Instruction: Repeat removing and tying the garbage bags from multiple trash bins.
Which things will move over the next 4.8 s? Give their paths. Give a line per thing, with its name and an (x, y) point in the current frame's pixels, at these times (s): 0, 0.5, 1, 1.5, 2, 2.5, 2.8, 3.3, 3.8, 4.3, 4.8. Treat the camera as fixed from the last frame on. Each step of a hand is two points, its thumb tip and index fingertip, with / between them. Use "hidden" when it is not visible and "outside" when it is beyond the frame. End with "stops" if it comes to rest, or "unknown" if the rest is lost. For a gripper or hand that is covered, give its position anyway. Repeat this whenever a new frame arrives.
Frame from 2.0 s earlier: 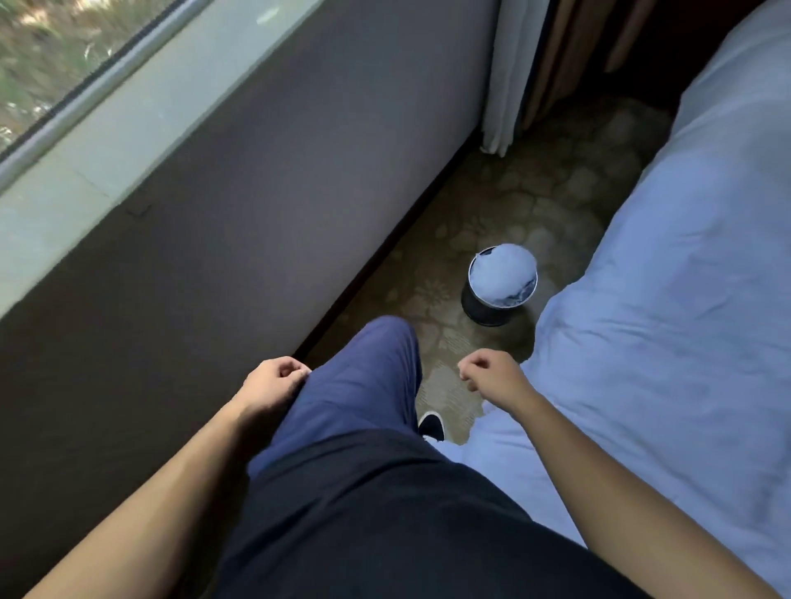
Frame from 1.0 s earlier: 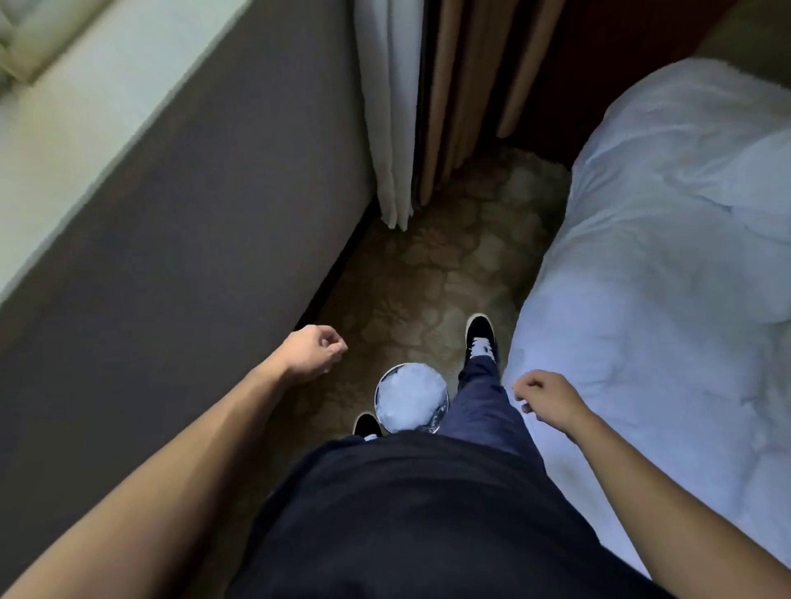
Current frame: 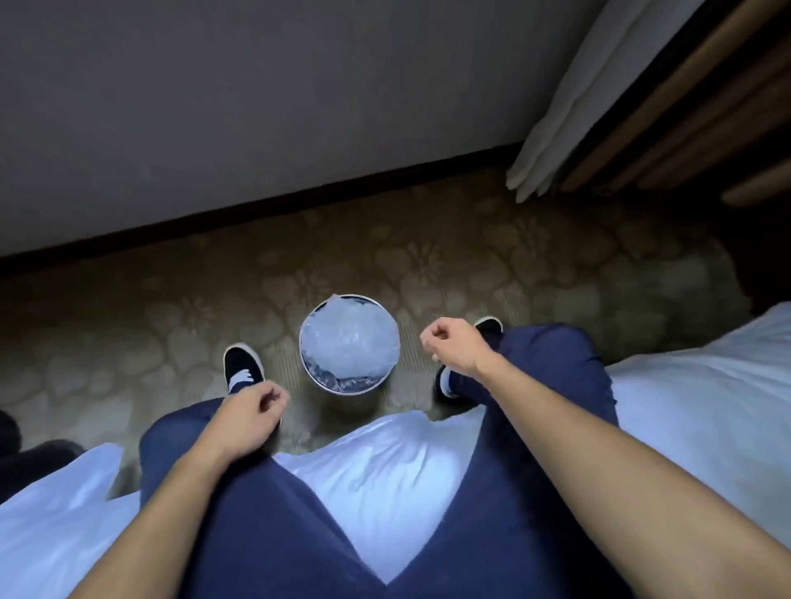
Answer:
black bin sleeve with silver rim: (350, 350) (350, 350) (350, 350) (352, 344) (349, 344) (340, 351) (329, 361) (304, 252) (320, 238) (323, 248) (325, 253)
left hand: (282, 404)/(284, 412) (286, 407)/(289, 414) (294, 355)/(278, 335) (309, 362)/(306, 326) (303, 362)/(301, 327) (292, 369)/(295, 334) (270, 367)/(279, 342) (240, 252)/(246, 233) (280, 253)/(290, 235) (293, 263)/(296, 244) (304, 313)/(308, 322)
right hand: (430, 343)/(425, 348) (427, 371)/(425, 376) (397, 323)/(399, 320) (391, 328)/(383, 321) (386, 318)/(378, 322) (377, 325)/(375, 322) (376, 319)/(385, 318) (366, 215)/(359, 194) (353, 221)/(352, 204) (351, 240)/(352, 222) (379, 293)/(387, 307)

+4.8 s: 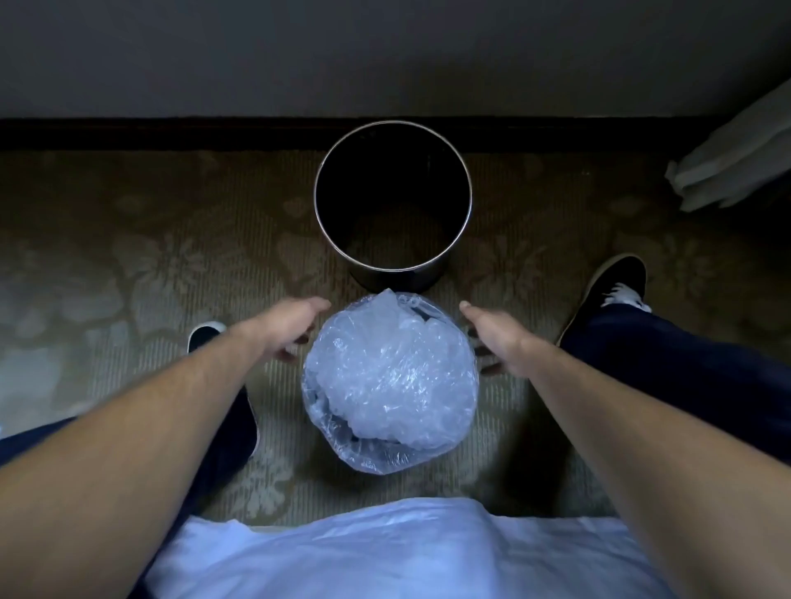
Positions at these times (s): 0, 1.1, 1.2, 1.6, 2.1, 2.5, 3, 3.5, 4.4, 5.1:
translucent white garbage bag: (391, 380) (396, 454) (399, 459) (388, 508) outside hidden hidden hidden hidden hidden
left hand: (327, 303)/(330, 319) (234, 385)/(248, 361) (188, 396)/(223, 378) (31, 499)/(58, 461) unknown
right hand: (457, 299)/(459, 324) (572, 401)/(572, 411) (591, 400)/(591, 405) (756, 370)/(740, 371) unknown

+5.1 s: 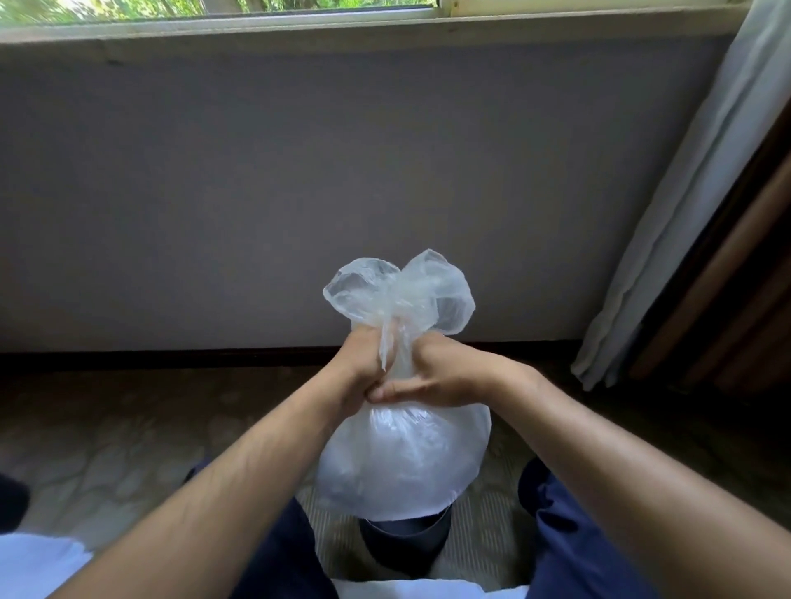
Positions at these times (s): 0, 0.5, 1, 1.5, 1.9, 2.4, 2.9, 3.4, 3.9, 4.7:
translucent white garbage bag: (403, 438) (391, 457) (386, 484) (355, 426) (396, 479) (381, 468) (423, 472) (390, 471) (382, 487) (384, 476)
left hand: (406, 331)/(417, 345) (405, 361)/(423, 358) (452, 364)/(450, 400) (401, 371)/(425, 370) (439, 388)/(432, 398) (429, 392)/(390, 398) (432, 387)/(421, 382) (415, 406)/(396, 408) (405, 401)/(414, 399) (396, 418)/(390, 411)
right hand: (363, 396)/(379, 389) (437, 347)/(378, 338) (462, 367)/(463, 377) (450, 418)/(457, 429) (450, 376)/(428, 380) (427, 389)/(462, 389) (439, 377)/(418, 382) (444, 376)/(465, 375) (429, 369)/(435, 415) (444, 377)/(479, 414)

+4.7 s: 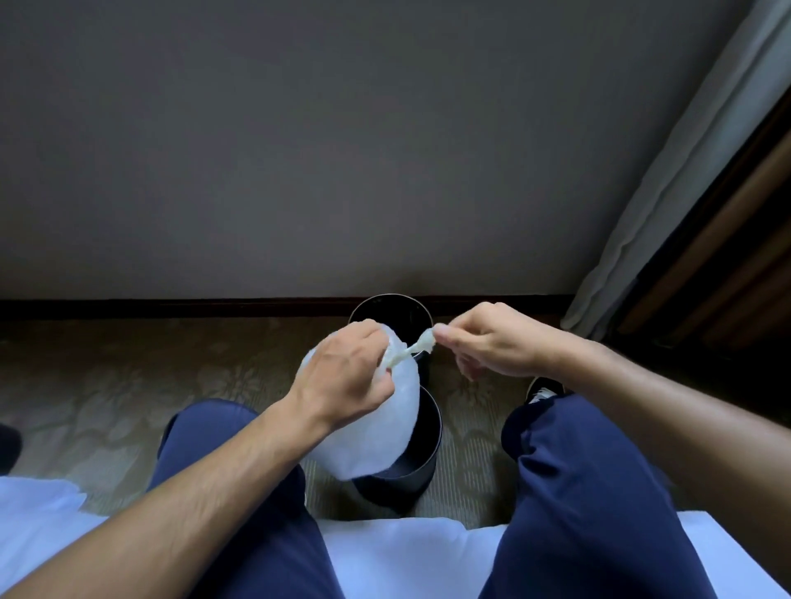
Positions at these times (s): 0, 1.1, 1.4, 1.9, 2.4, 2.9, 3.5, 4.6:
translucent white garbage bag: (367, 426) (382, 457) (362, 437) (326, 345) (294, 345) (364, 420) (375, 402) (389, 357)
left hand: (380, 370)/(375, 363) (346, 395)/(359, 373) (323, 370)/(312, 381) (324, 401)/(326, 411) (315, 366)/(335, 339) (360, 374)/(369, 365) (379, 372)/(383, 358) (388, 347)/(390, 347)
right hand: (432, 328)/(467, 366) (368, 330)/(385, 343) (334, 360)/(331, 380) (321, 380)/(333, 404) (339, 341)/(349, 358) (369, 377)/(365, 382) (389, 373)/(376, 377) (407, 321)/(407, 346)

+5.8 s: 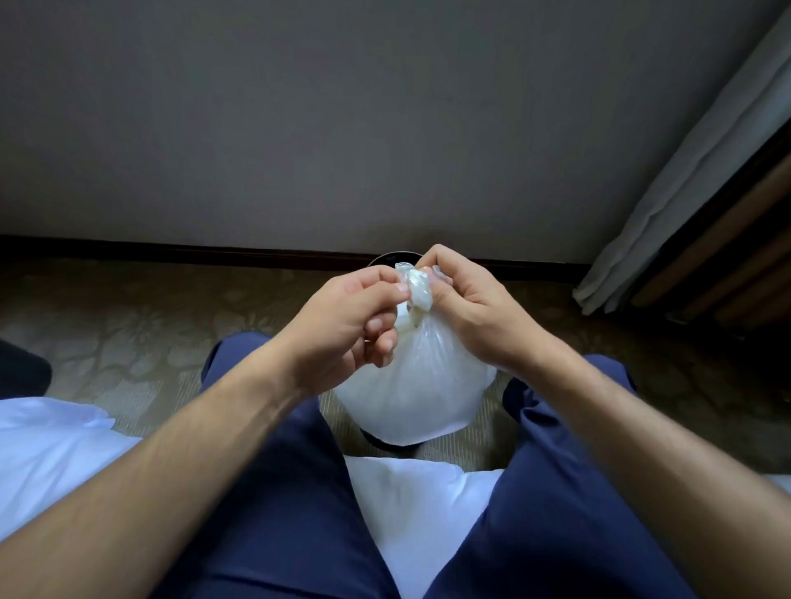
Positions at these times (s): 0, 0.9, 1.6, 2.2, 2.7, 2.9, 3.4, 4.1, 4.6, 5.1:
translucent white garbage bag: (415, 377) (410, 405) (414, 405) (421, 405) (424, 393) (431, 377) (435, 415) (430, 365) (440, 232) (542, 197)
left hand: (413, 291)/(414, 298) (385, 305)/(378, 325) (395, 320)/(385, 334) (390, 351)/(368, 376) (407, 340)/(399, 361) (405, 355)/(391, 378) (425, 359)/(422, 367) (438, 299)/(436, 305) (404, 229)/(404, 220) (296, 189)/(303, 187)
right hand: (417, 276)/(419, 295) (389, 292)/(403, 315) (395, 308)/(404, 333) (405, 340)/(411, 351) (420, 321)/(426, 339) (414, 339)/(418, 349) (450, 333)/(458, 349) (450, 307)/(452, 295) (456, 219)/(465, 215) (559, 185)/(576, 185)

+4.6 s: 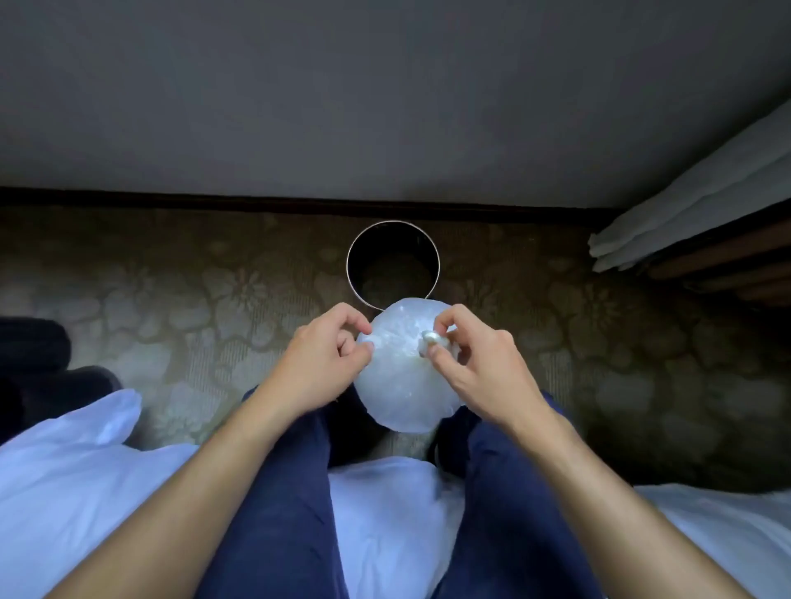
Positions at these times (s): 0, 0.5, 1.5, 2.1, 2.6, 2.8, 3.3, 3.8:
translucent white garbage bag: (408, 368) (516, 433) (5, 278) outside outside outside outside outside
left hand: (369, 344)/(368, 336) (212, 453)/(218, 463) outside outside outside outside outside outside
right hand: (429, 344)/(439, 341) (542, 412)/(562, 420) (2, 269)/(20, 267) outside outside outside outside outside

